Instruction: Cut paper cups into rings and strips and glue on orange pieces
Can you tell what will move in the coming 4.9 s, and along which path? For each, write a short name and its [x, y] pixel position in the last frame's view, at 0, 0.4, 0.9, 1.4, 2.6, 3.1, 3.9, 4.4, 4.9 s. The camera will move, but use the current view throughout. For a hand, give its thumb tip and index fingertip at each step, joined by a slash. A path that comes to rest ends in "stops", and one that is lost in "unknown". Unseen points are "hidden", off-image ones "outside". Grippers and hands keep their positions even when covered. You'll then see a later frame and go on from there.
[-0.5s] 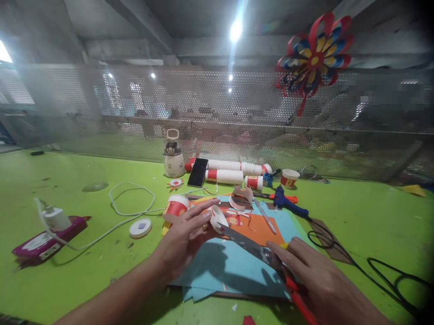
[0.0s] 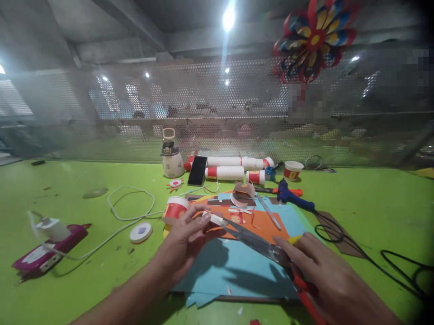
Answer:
shallow cut paper cup base: [215, 219] [217, 222] [220, 227] [219, 227] [218, 227] [219, 228] [220, 228] [221, 230] [222, 232]
large scissors with red and yellow handles: [277, 254] [278, 254] [277, 256] [276, 256] [278, 258] [278, 260] stops
left hand: [212, 214]/[212, 211] [215, 218]/[214, 215] [220, 221]/[219, 220] [219, 222]/[218, 223] [221, 223]/[217, 221] [221, 225]/[217, 223] stops
right hand: [302, 267]/[275, 246] [301, 266]/[277, 248] [301, 265]/[278, 247] [301, 268]/[279, 251] [297, 270]/[283, 263] [304, 274]/[286, 265] [300, 271]/[285, 266] [305, 271]/[286, 263] [304, 273]/[284, 262]

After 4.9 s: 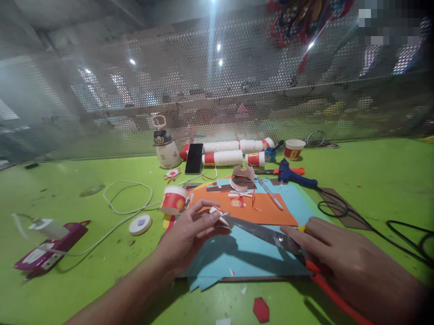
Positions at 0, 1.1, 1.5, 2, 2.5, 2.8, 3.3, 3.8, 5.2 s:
shallow cut paper cup base: [220, 218] [228, 230] [230, 235] [231, 237] [235, 244] [235, 248] [233, 245] [228, 242] [228, 231]
large scissors with red and yellow handles: [283, 242] [276, 235] [274, 232] [276, 238] [277, 241] [277, 241] [277, 241] [277, 241] [279, 236]
left hand: [221, 212]/[217, 208] [225, 218]/[226, 215] [225, 220]/[229, 220] [229, 223]/[231, 222] [237, 234]/[239, 227] [239, 238]/[240, 232] [236, 237]/[238, 228] [230, 227]/[239, 220] [225, 235]/[235, 211]

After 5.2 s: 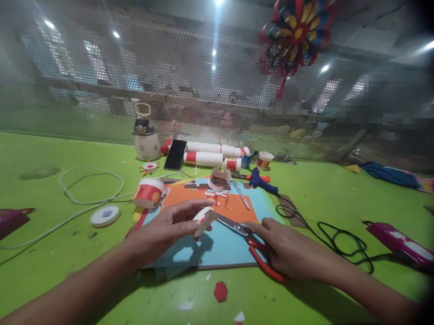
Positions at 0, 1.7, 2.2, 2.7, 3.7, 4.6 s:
shallow cut paper cup base: [204, 221] [198, 231] [199, 230] [199, 228] [200, 234] [200, 235]
large scissors with red and yellow handles: [244, 231] [259, 229] [257, 228] [257, 229] [256, 231] hidden
left hand: [201, 224]/[212, 206] [195, 224]/[209, 223] [195, 217]/[209, 220] [194, 213]/[211, 219] [197, 219]/[210, 224] [195, 220]/[210, 225]
right hand: [268, 248]/[248, 232] [273, 230]/[254, 215] [276, 229]/[253, 217] unknown

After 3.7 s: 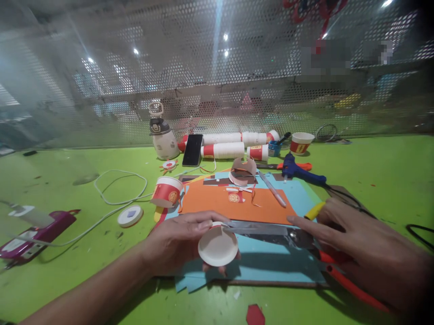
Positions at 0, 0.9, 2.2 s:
left hand: [212, 225]/[230, 231] [209, 226]/[229, 233] [213, 224]/[231, 239]

